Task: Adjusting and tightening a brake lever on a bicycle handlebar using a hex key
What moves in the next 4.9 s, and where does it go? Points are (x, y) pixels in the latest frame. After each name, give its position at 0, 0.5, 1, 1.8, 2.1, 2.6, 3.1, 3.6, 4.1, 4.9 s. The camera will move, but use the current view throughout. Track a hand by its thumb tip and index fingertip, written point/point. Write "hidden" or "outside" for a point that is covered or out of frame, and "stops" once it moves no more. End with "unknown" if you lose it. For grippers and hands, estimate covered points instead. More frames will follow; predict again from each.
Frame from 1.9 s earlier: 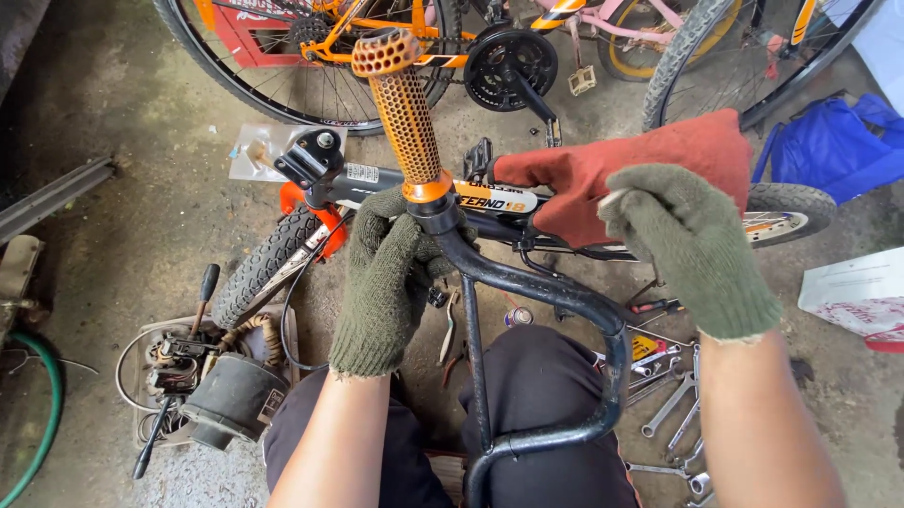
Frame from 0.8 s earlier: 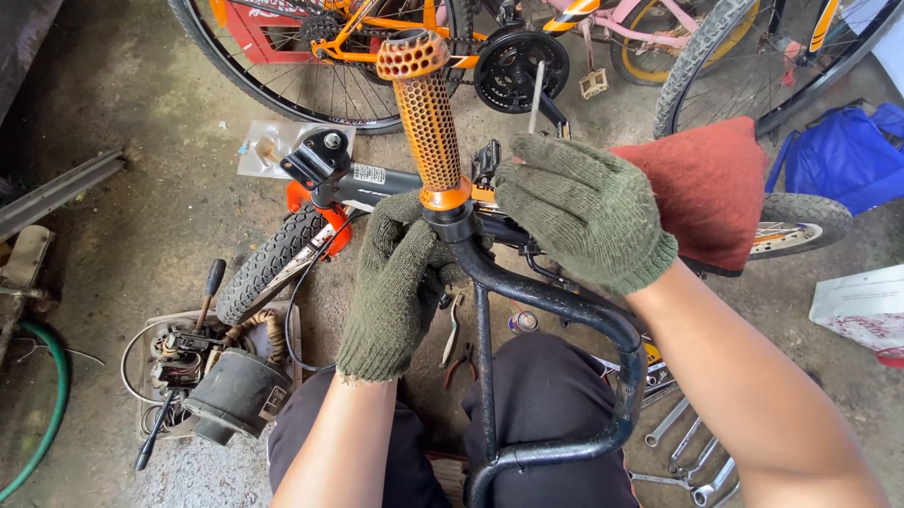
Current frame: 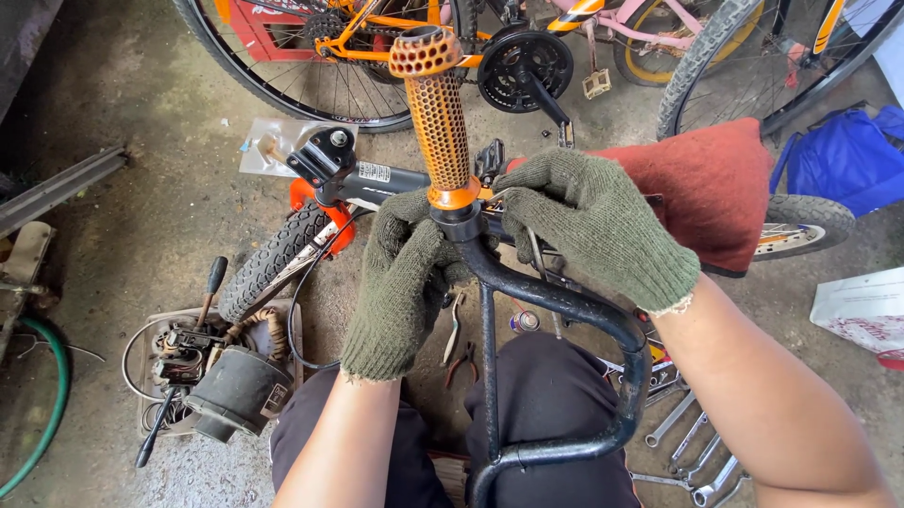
silver hex key: (542, 271) (537, 259) (511, 188) (518, 120) (522, 185) (536, 266) (522, 190) (542, 272) (547, 118) (552, 257)
right hand: (517, 207)/(508, 200) (518, 208)/(513, 196) (522, 199)/(530, 177) (526, 210)/(506, 181) (532, 192)/(525, 170) (521, 221)/(516, 194) (531, 200)/(522, 175) (522, 218)/(515, 205) (527, 211)/(514, 195) (518, 217)/(508, 198)

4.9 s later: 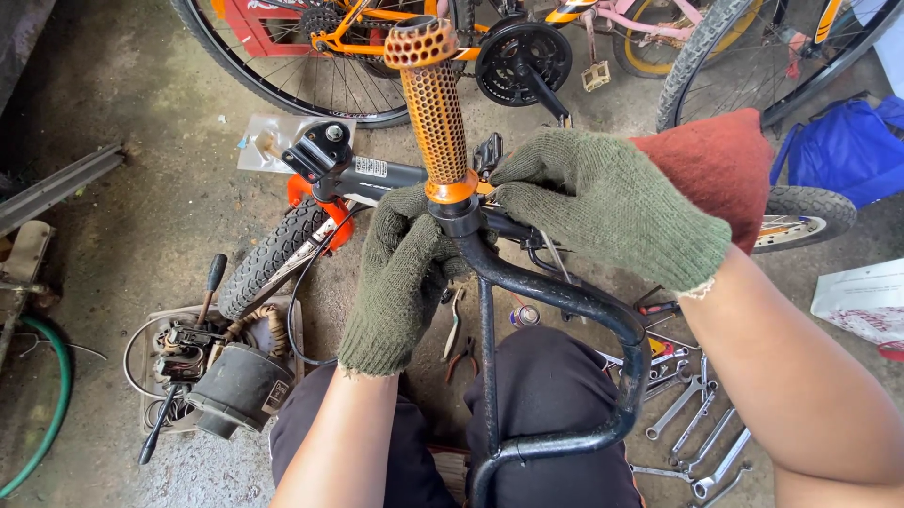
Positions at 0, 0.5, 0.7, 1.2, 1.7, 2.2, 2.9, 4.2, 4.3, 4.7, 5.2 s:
silver hex key: (552, 251) (559, 105) (509, 184) (551, 261) (517, 182) (549, 258) hidden (494, 201) (583, 120) (554, 248) (533, 228)
right hand: (517, 211)/(508, 191) (524, 195)/(504, 187) (523, 194)/(524, 168) (517, 213)/(512, 190) (525, 189)/(520, 171) (518, 214)/(509, 194) (520, 208)/(510, 190) (514, 216)/(512, 194) (523, 224)/(507, 203) (538, 175)/(527, 159) (547, 235)/(533, 219)

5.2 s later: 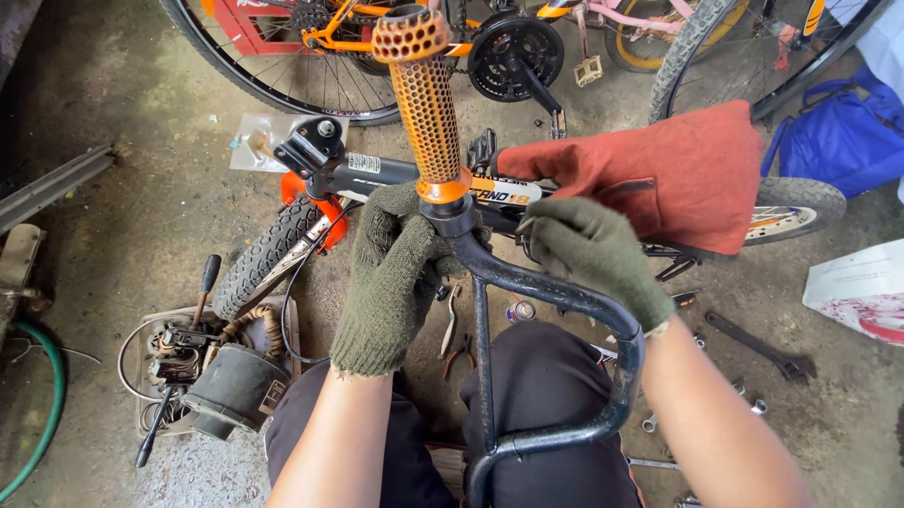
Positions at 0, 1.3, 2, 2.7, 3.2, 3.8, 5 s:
silver hex key: (525, 224) (488, 194) (526, 238) (528, 246) (529, 252) (536, 246) hidden
right hand: (540, 231)/(526, 215) (513, 203)/(509, 185) (517, 210)/(509, 179) (528, 196)/(512, 178) (509, 210)/(495, 174) (533, 227)/(490, 196) (548, 200)/(535, 178)

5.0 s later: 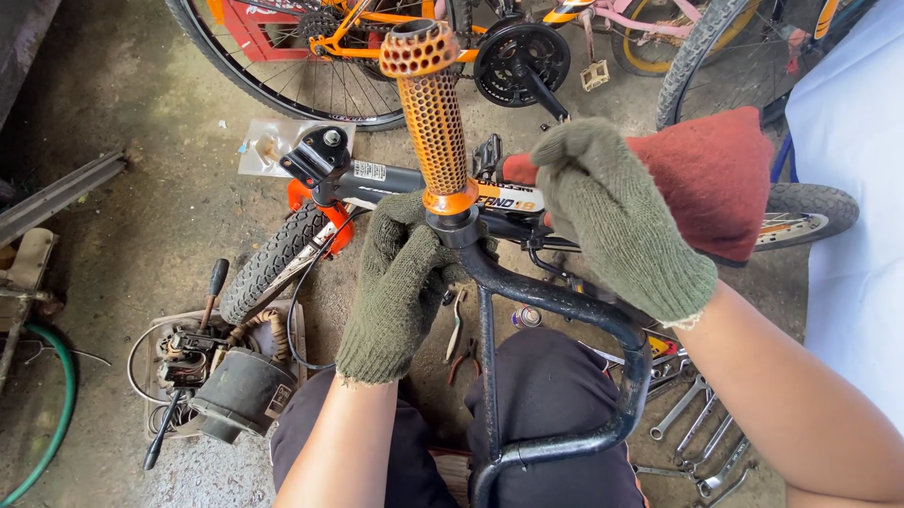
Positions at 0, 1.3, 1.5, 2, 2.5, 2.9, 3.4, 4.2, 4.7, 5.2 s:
right hand: (551, 206)/(538, 183) (501, 223)/(492, 209) (501, 228)/(482, 190) (501, 230)/(481, 198) (500, 232)/(481, 192) (501, 232)/(488, 187) (501, 232)/(485, 198) (514, 224)/(493, 195) (507, 230)/(485, 201) (503, 227)/(490, 190)

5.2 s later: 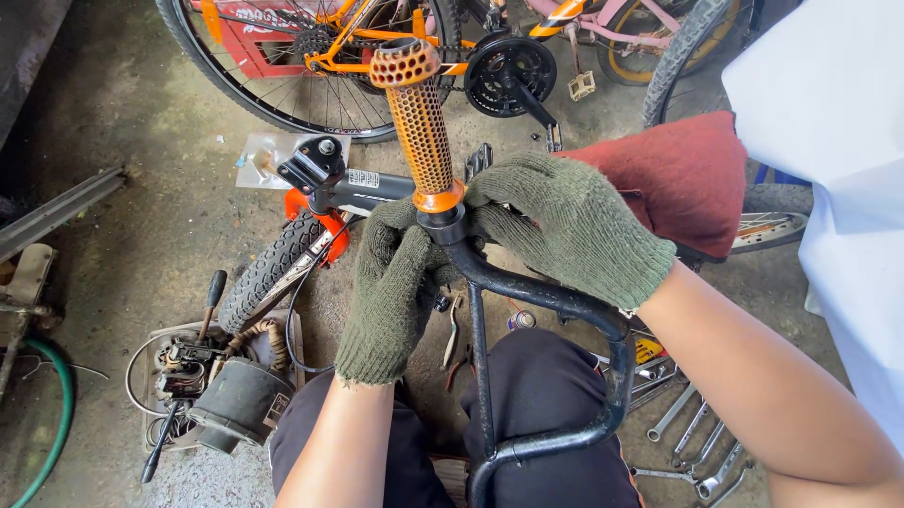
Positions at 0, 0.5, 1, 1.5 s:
silver hex key: (506, 207) (497, 189) (485, 211) (514, 269)
right hand: (492, 228)/(478, 192) (522, 207)/(499, 181) (509, 226)/(503, 201) (500, 225)/(494, 199)

